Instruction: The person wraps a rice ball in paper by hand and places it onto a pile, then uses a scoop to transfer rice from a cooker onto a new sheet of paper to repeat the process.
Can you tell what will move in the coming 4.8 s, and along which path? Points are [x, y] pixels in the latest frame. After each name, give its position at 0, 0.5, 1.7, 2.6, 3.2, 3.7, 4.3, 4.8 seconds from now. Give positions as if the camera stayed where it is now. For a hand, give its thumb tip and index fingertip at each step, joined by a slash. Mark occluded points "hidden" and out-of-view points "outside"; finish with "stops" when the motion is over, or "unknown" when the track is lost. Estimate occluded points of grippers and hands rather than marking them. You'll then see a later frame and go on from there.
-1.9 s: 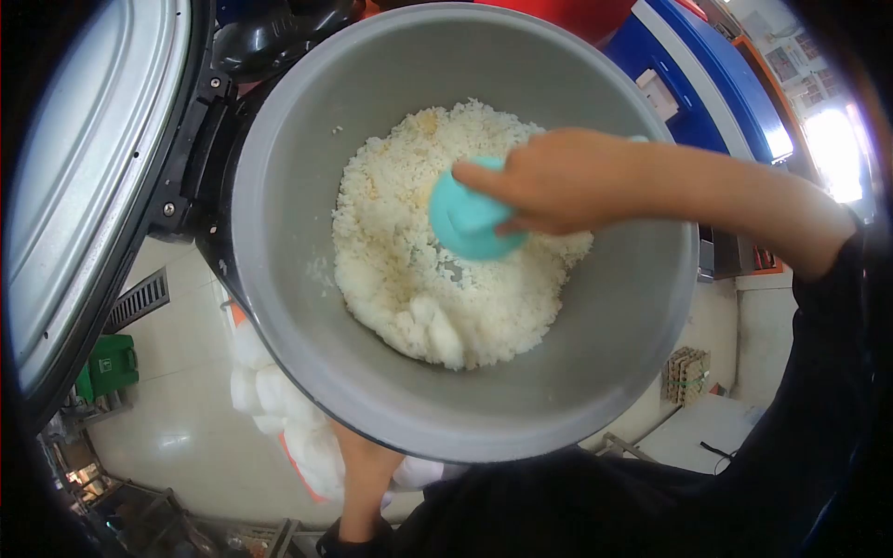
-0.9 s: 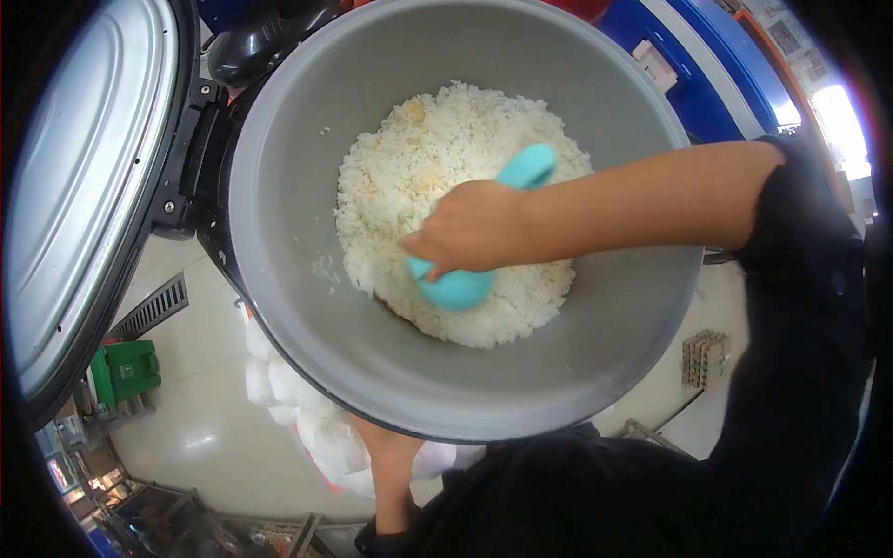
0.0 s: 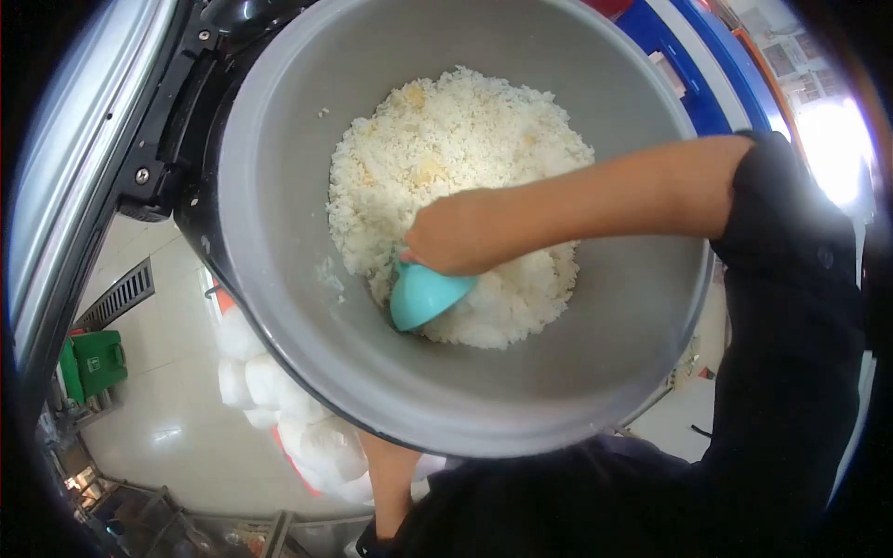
teal plastic rice scoop: [430, 293] [523, 252] [518, 261] [440, 146] [410, 204] [505, 137] [425, 165] [461, 211]
left hand: [435, 398]/[394, 363] [441, 382]/[399, 349] [444, 383]/[383, 336] [444, 388]/[402, 352] [432, 392]/[393, 362] [443, 389]/[405, 359] [442, 389]/[411, 360] [433, 399]/[404, 374]
right hand: [419, 262]/[446, 245] [494, 236]/[562, 236] [508, 222]/[557, 249] [453, 104]/[474, 127] [389, 174]/[432, 170] [522, 102]/[525, 98] [434, 116]/[474, 159] [474, 180]/[511, 220]

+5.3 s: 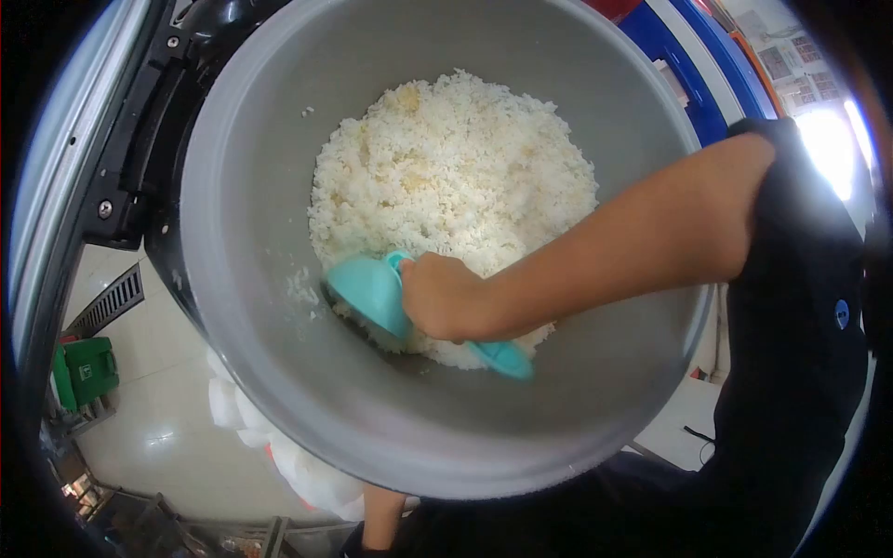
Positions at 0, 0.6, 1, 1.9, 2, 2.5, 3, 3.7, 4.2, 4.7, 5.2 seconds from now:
teal plastic rice scoop: [382, 293] [523, 175] [488, 169] [459, 191] [434, 209] [446, 221] [392, 302] [519, 190] [397, 249] [415, 340] [506, 307]
left hand: [430, 425]/[400, 398] [428, 412]/[395, 383] [420, 423]/[391, 397] [425, 409]/[391, 379] [425, 408]/[394, 379] [423, 418]/[367, 376] [424, 424]/[372, 386] [424, 420]/[377, 386] [423, 419]/[382, 387] [423, 420]/[386, 390] [431, 404]/[396, 375]
right hand: [397, 261]/[426, 303] [504, 179]/[542, 210] [475, 148]/[507, 186] [469, 148]/[494, 194] [456, 167]/[479, 197] [466, 174]/[510, 203] [406, 265]/[437, 272] [532, 161]/[538, 203] [400, 221]/[445, 238] [451, 310]/[472, 325] [504, 286]/[544, 310]

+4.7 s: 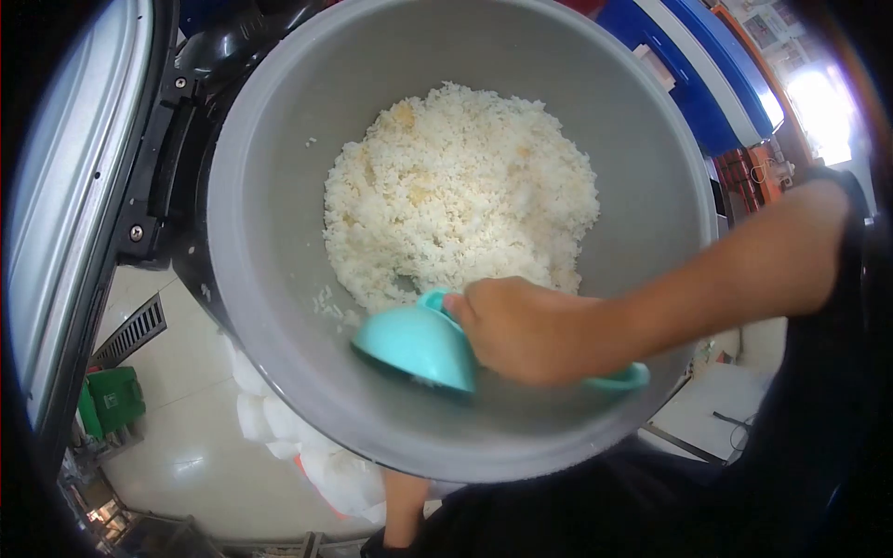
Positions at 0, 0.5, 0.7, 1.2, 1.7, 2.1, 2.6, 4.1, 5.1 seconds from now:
teal plastic rice scoop: [428, 343] [509, 305] [484, 202] [445, 135] [375, 182] [476, 97] [423, 153] [497, 120] [707, 68]
left hand: [445, 420]/[408, 395] [451, 403]/[416, 379] [451, 403]/[397, 368] [314, 437]/[315, 345] [321, 440]/[313, 348] [404, 400]/[314, 355] [422, 396]/[334, 346] [422, 416]/[328, 379] [380, 467]/[318, 431]
right hand: [459, 312]/[482, 326] [506, 286]/[545, 305] [498, 177]/[509, 222] [460, 118]/[449, 144] [387, 187]/[380, 211] [483, 78]/[502, 109] [430, 114]/[464, 138] [503, 98]/[519, 140] [661, 65]/[647, 134]

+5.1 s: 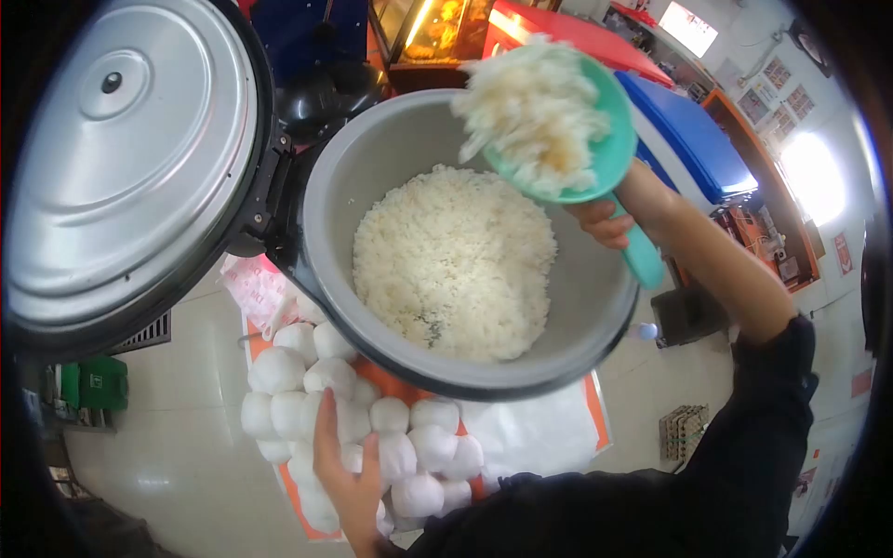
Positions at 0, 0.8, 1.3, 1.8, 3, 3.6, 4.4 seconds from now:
teal plastic rice scoop: [586, 151] [615, 142] [498, 184] [507, 248] [471, 303] [656, 307] [252, 552]
left hand: [371, 435]/[329, 392] [441, 528]/[402, 504] [371, 440]/[343, 406] [375, 434]/[353, 396] [431, 394]/[359, 349] outside outside
right hand: [561, 156]/[550, 193] [616, 137]/[632, 167] [507, 167]/[506, 163] [503, 226]/[530, 231] [470, 282]/[501, 301] [646, 289]/[636, 331] [252, 544]/outside

